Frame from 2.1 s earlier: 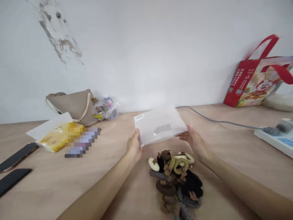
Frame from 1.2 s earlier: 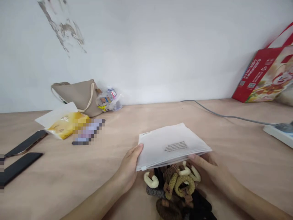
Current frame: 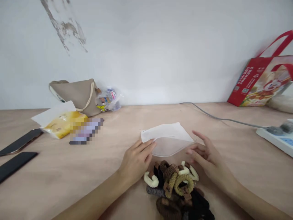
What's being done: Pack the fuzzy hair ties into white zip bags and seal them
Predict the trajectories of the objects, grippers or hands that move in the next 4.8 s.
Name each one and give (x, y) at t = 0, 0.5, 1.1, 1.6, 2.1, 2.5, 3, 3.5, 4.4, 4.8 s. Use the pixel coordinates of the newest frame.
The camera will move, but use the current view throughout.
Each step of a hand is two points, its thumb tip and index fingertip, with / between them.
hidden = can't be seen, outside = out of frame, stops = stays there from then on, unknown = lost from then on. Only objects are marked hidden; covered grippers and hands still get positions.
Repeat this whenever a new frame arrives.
white zip bag: (166, 139) (159, 140) (164, 138) (164, 142) (165, 144) (163, 144) (160, 144) (164, 144) (162, 145) (157, 146)
olive fuzzy hair tie: (184, 185) (181, 186) (160, 151) (150, 143) (150, 143) (150, 143) (150, 143) (150, 143) hidden hidden
olive fuzzy hair tie: (171, 185) (171, 185) (171, 185) (168, 184) (171, 183) (170, 185) (160, 159) (155, 152) (155, 152) hidden
brown fuzzy hair tie: (168, 208) (168, 208) (168, 208) (168, 208) (168, 208) (168, 208) (168, 208) (168, 208) (164, 194) (153, 150)
left hand: (150, 150)/(159, 144) (145, 148)/(154, 138) (145, 148)/(154, 136) (143, 150)/(153, 136) (142, 151)/(152, 137) (142, 150)/(151, 136) (141, 150)/(150, 134) (141, 150)/(150, 134) (143, 150)/(151, 135) (141, 149)/(148, 134)
right hand: (190, 149)/(191, 132) (202, 190)/(188, 190) (180, 160)/(167, 155) (178, 179)/(169, 185) (192, 175)/(184, 173) (175, 188)/(167, 186) (177, 158)/(166, 154) outside (177, 195)/(172, 201) (176, 154)/(173, 158)

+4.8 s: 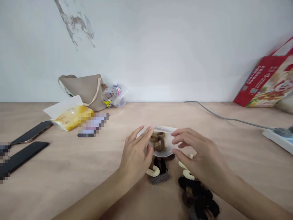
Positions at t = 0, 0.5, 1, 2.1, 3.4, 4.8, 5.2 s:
white zip bag: (163, 141) (161, 134) (163, 136) (158, 137) (160, 137) (167, 141) (168, 144)
brown fuzzy hair tie: (169, 157) (171, 156) (169, 155) (158, 142) hidden hidden hidden
cream fuzzy hair tie: (153, 170) (153, 170) (153, 170) (153, 170) (160, 149) (160, 152) (160, 152)
cream fuzzy hair tie: (186, 165) (186, 165) (186, 165) (186, 165) (186, 165) (186, 165) (189, 159)
left hand: (147, 142)/(154, 128) (143, 138)/(148, 124) (143, 139)/(150, 125) (141, 140)/(149, 125) (141, 139)/(148, 125) (147, 144)/(154, 128) (146, 145)/(154, 127)
right hand: (182, 149)/(179, 152) (182, 158)/(173, 157) (181, 158)/(171, 159) (171, 147)/(164, 147) (170, 158)/(164, 163) (195, 158)/(185, 161) (200, 161)/(189, 161)

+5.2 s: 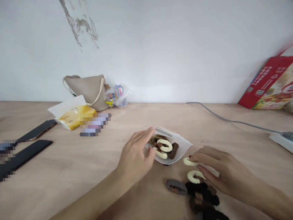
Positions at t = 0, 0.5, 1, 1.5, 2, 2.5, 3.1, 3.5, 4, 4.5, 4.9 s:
white zip bag: (169, 145) (171, 146) (169, 147) (163, 142) (157, 135) (175, 151) (165, 150) (179, 162) (184, 166) (171, 155) (178, 162)
cream fuzzy hair tie: (191, 161) (153, 145) (153, 145) hidden hidden hidden hidden hidden hidden hidden hidden
cream fuzzy hair tie: (196, 177) (196, 177) (192, 162) (151, 142) (151, 142) (151, 142) hidden hidden hidden hidden hidden
black fuzzy hair tie: (198, 189) (198, 189) (198, 189) (198, 189) (198, 189) (198, 189) (198, 189) (217, 180) (237, 167) (160, 150) hidden
black fuzzy hair tie: hidden hidden hidden hidden hidden hidden hidden (222, 186) (222, 186) (215, 180) (182, 156)
left hand: (147, 146)/(156, 128) (149, 148)/(157, 130) (149, 148)/(157, 130) (144, 145)/(152, 125) (140, 136)/(145, 121) (152, 153)/(161, 133) (143, 147)/(152, 129) (158, 159)/(168, 140) (159, 163)/(172, 141) (151, 154)/(158, 133) (158, 158)/(165, 137)
right hand: (202, 164)/(191, 164) (204, 166)/(190, 171) (202, 167)/(190, 161) (192, 149)/(184, 140) (164, 205)/(156, 183) unknown

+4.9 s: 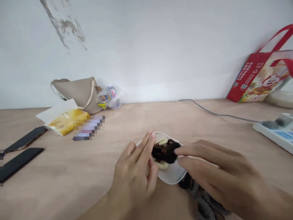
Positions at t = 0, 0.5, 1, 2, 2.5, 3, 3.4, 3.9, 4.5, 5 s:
white zip bag: (167, 158) (166, 156) (167, 157) (159, 153) (162, 152) (161, 152) (161, 153) (165, 154) (163, 154) (164, 156)
black fuzzy hair tie: (169, 152) (157, 157) (157, 157) hidden hidden hidden hidden hidden hidden hidden
black fuzzy hair tie: (223, 196) (221, 194) (220, 175) (149, 149) (149, 149) (149, 149) (149, 149) (149, 149) hidden hidden
black fuzzy hair tie: (185, 181) (185, 181) (185, 181) (158, 161) (162, 161) (162, 161) (162, 161) (162, 161) hidden hidden
brown fuzzy hair tie: hidden (209, 184) (209, 184) (209, 184) (209, 184) (210, 171) (161, 147) (164, 144) stops
gray fuzzy hair tie: hidden hidden (219, 204) (219, 204) (219, 204) (219, 204) (217, 200) (215, 196) (162, 158) (162, 158)
gray fuzzy hair tie: (195, 183) (195, 183) (195, 183) (195, 183) (195, 183) (195, 183) (195, 183) (195, 183) (199, 186) (165, 156)
gray fuzzy hair tie pair: hidden (197, 210) (197, 210) (197, 210) (197, 210) (197, 210) (197, 210) (197, 210) (197, 210) (190, 208)
left hand: (149, 156)/(155, 135) (145, 154)/(151, 133) (145, 155)/(152, 134) (140, 151)/(146, 131) (140, 151)/(149, 130) (139, 151)/(147, 131) (140, 152)/(147, 132) (142, 154)/(150, 133) stops
right hand: (198, 167)/(184, 170) (235, 199)/(232, 202) (224, 177)/(213, 172) (190, 170)/(170, 165) unknown

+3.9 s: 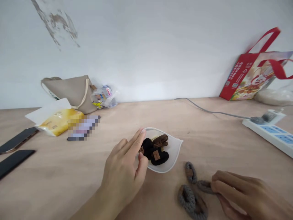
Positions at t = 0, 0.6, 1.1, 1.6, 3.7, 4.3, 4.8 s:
white zip bag: (160, 150) (159, 149) (160, 152) (160, 150) (159, 176) (163, 180) (162, 182)
gray fuzzy hair tie: (207, 187) (157, 153) (157, 153) hidden hidden hidden hidden
gray fuzzy hair tie: (190, 172) (193, 178) (160, 152) (160, 152) hidden hidden hidden
gray fuzzy hair tie pair: (191, 202) (191, 202) (183, 198) (175, 169) hidden hidden hidden
left hand: (138, 151)/(146, 130) (137, 151)/(145, 130) (137, 152)/(145, 131) (137, 151)/(145, 130) (168, 189)/(162, 150) (177, 187)/(164, 149) (166, 199)/(154, 150)
right hand: (218, 191)/(214, 196) (202, 178)/(189, 179) (190, 181)/(177, 184) (181, 169)/(164, 165) unknown

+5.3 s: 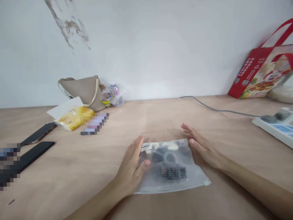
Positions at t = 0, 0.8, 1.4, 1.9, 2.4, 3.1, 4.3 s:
white zip bag: (169, 166) (163, 159) (167, 161) (157, 155) (169, 148) (169, 145) (166, 127)
left hand: (150, 163)/(145, 138) (194, 168)/(193, 170) (196, 177)/(198, 181) (197, 167)/(195, 174) (161, 166)/(165, 167) (150, 138)/(147, 146) (143, 126)/(140, 131)
right hand: (187, 144)/(182, 127) (186, 141)/(184, 134) (188, 143)/(186, 136) (188, 153)/(182, 143) (195, 152)/(192, 142) (190, 142)/(196, 150) (193, 127)/(188, 128)

